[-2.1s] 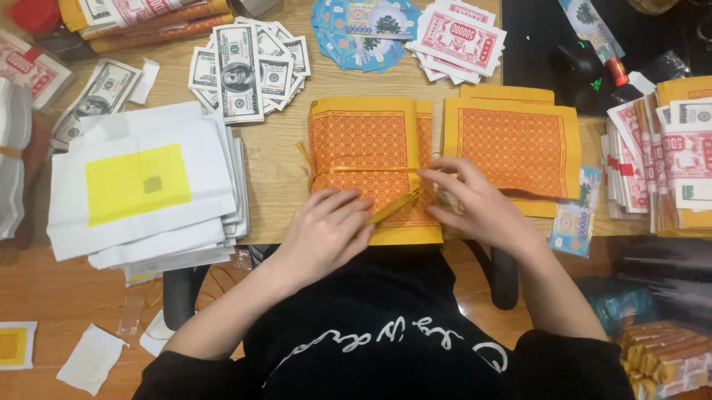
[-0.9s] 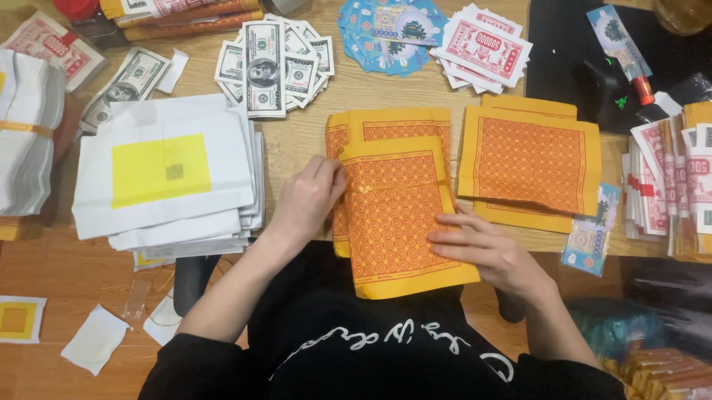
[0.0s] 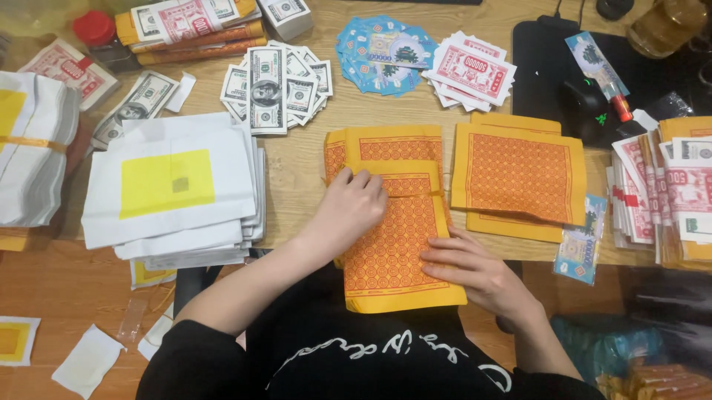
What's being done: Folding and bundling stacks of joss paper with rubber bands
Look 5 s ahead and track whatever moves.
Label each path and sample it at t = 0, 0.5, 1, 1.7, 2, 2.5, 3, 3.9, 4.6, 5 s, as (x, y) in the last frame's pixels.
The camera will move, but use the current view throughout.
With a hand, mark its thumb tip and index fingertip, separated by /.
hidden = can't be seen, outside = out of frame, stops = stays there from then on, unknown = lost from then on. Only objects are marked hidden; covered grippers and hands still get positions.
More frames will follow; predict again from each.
orange patterned joss paper stack: (398, 236) (416, 248) (430, 273) (427, 181) (405, 186) (411, 169) (407, 188) (401, 186) (392, 188) (373, 182)
left hand: (376, 196)/(373, 202) (369, 184)/(368, 186) (364, 188)/(365, 188) (388, 213)/(395, 167) (356, 183)/(368, 176) (408, 225)/(392, 162) (408, 216)/(391, 153) (402, 212)/(388, 156) (397, 217)/(380, 160) (348, 171)/(350, 134)
right hand: (437, 278)/(420, 272) (455, 281)/(437, 277) (485, 302)/(466, 282) (465, 117)/(464, 130) (442, 139)/(480, 90) (406, 197)/(420, 209) (406, 180)/(410, 190) (420, 181)/(419, 169) (404, 184)/(407, 185) (510, 171)/(508, 182)

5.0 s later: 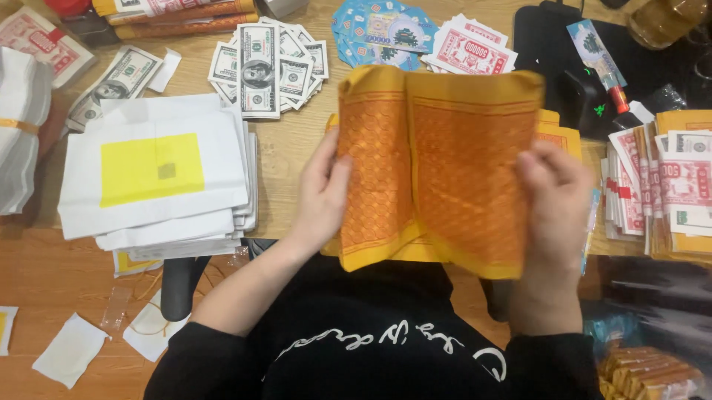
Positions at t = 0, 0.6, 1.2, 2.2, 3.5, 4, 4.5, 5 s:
orange patterned joss paper stack: (376, 169) (372, 164) (497, 213) (526, 165) stops
orange patterned joss paper sheets: (473, 172) (531, 163) (525, 140) hidden hidden hidden hidden hidden
orange patterned joss paper stack: hidden hidden (400, 164) (396, 184) (394, 199) (395, 267) (420, 159) (411, 155)
left hand: (349, 157)/(351, 118) (333, 151)/(348, 124) (434, 253)/(478, 233) (392, 276)/(407, 240) (386, 266)/(402, 245) (372, 313)/(392, 297) (394, 154)/(405, 115) (416, 183)/(405, 135)
right hand: (516, 160)/(514, 172) (581, 145)/(570, 143) (584, 171)/(511, 171) (576, 144)/(578, 133) (407, 273)/(400, 263) (445, 269)/(421, 240) (450, 174)/(467, 204) (403, 194)/(420, 155)

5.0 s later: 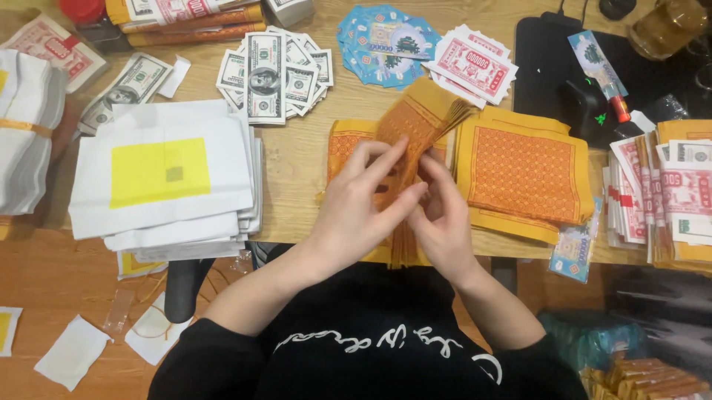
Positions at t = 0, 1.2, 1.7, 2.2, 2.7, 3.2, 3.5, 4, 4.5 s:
orange patterned joss paper stack: (414, 161) (403, 167) (402, 166) (403, 164) (400, 165) (399, 165) (398, 166) (401, 167) (378, 178)
left hand: (418, 188)/(408, 142) (414, 166)/(402, 144) (413, 166)/(403, 144) (411, 165)/(400, 144) (404, 162)/(399, 146) (406, 163)/(399, 145) (402, 162)/(399, 147) (406, 167)/(398, 152) (360, 176)/(353, 161)
right hand: (406, 199)/(422, 161) (419, 184)/(424, 142) (411, 184)/(425, 140) (408, 186)/(421, 141) (413, 181)/(420, 140) (410, 181)/(418, 140) (416, 176)/(420, 138) (422, 176)/(426, 142) (481, 175)/(491, 145)

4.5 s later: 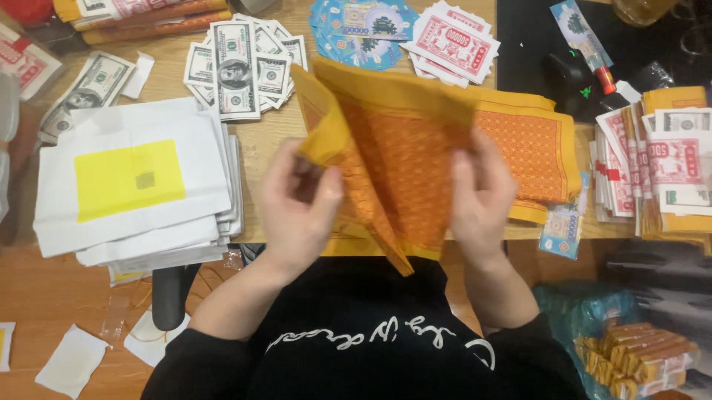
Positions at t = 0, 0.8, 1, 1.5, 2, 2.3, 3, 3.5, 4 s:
orange patterned joss paper stack: (350, 172) (297, 161) (358, 141) (548, 112) (534, 139) (515, 141) (527, 152) (532, 158) (532, 158)
orange patterned joss paper sheets: (414, 161) (524, 151) (524, 151) hidden hidden hidden hidden hidden hidden
tied bundle of orange joss paper: (356, 236) (356, 236) (356, 236) (356, 236) (356, 236) (356, 236) (356, 236) (356, 236) (373, 180)
left hand: (336, 169)/(328, 154) (267, 157)/(254, 136) (381, 176)/(363, 168) (414, 192)/(420, 149) (393, 187)/(400, 147) (387, 183)/(397, 149) (376, 185)/(393, 170) (368, 264)/(382, 231) (360, 247)/(368, 230)
right hand: (464, 159)/(473, 127) (576, 112)/(588, 97) (448, 244)/(455, 163) (596, 139)/(601, 119) (549, 177)/(565, 183) (638, 180)/(604, 196) (442, 160)/(442, 140) (449, 175)/(444, 158) (435, 206)/(424, 192)

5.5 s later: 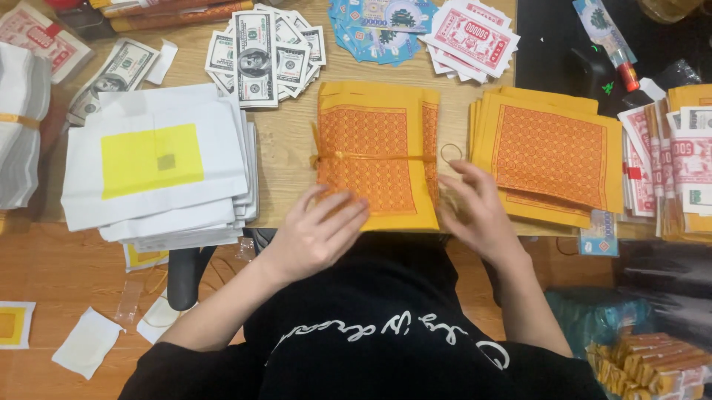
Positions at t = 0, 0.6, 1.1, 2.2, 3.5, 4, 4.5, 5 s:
orange patterned joss paper stack: (373, 158) (416, 191) (398, 133) (399, 163) (394, 163) (378, 174) (356, 142) (378, 152)
orange patterned joss paper sheets: hidden hidden hidden hidden hidden (418, 146) (590, 139) (577, 144)
left hand: (361, 228)/(369, 217) (367, 224)/(354, 172) (397, 191)/(372, 123) (405, 190)/(387, 128) (401, 189)/(385, 129) (379, 180)/(373, 139) (300, 139)/(307, 124) (330, 155)/(340, 135)
right hand: (440, 210)/(437, 177) (465, 194)/(475, 173) (382, 184)/(398, 152) (400, 164)/(401, 160) (399, 165)/(396, 156) (394, 174)/(405, 177) (637, 116)/(630, 121) (627, 133)/(622, 136)

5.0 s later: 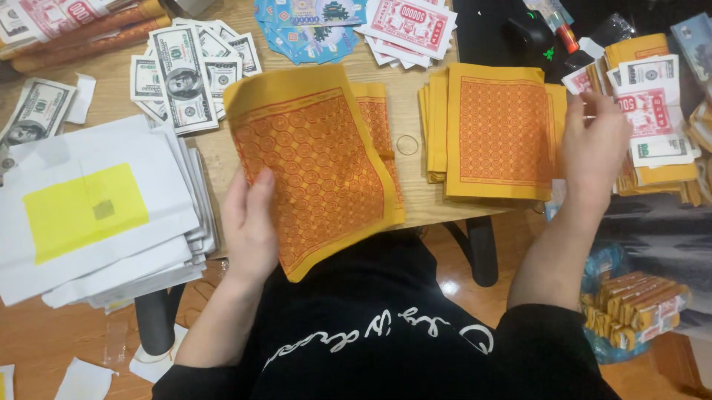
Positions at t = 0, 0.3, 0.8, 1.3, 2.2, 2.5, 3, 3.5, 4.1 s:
orange patterned joss paper stack: (314, 167) (430, 175) (516, 123) (513, 126) (498, 139) stops
orange patterned joss paper stack: hidden (337, 153) (337, 153) (337, 153) (332, 183) (348, 225) (340, 173) (345, 127) (358, 159)
left hand: (268, 175)/(277, 150) (413, 244)/(441, 209) (367, 237)/(368, 191) (334, 231)/(325, 186) (321, 247)/(332, 230) (326, 270)/(337, 255) (283, 89)/(269, 72) (371, 177)/(342, 118) (361, 172)/(347, 127)
right hand: (569, 97)/(565, 100) (519, 194)/(457, 168) (578, 109)/(572, 94) (569, 117)/(568, 110) (423, 217)/(399, 185) (425, 224)/(386, 198) (391, 183)/(413, 196) (369, 171)/(372, 119) (355, 188)/(380, 113)

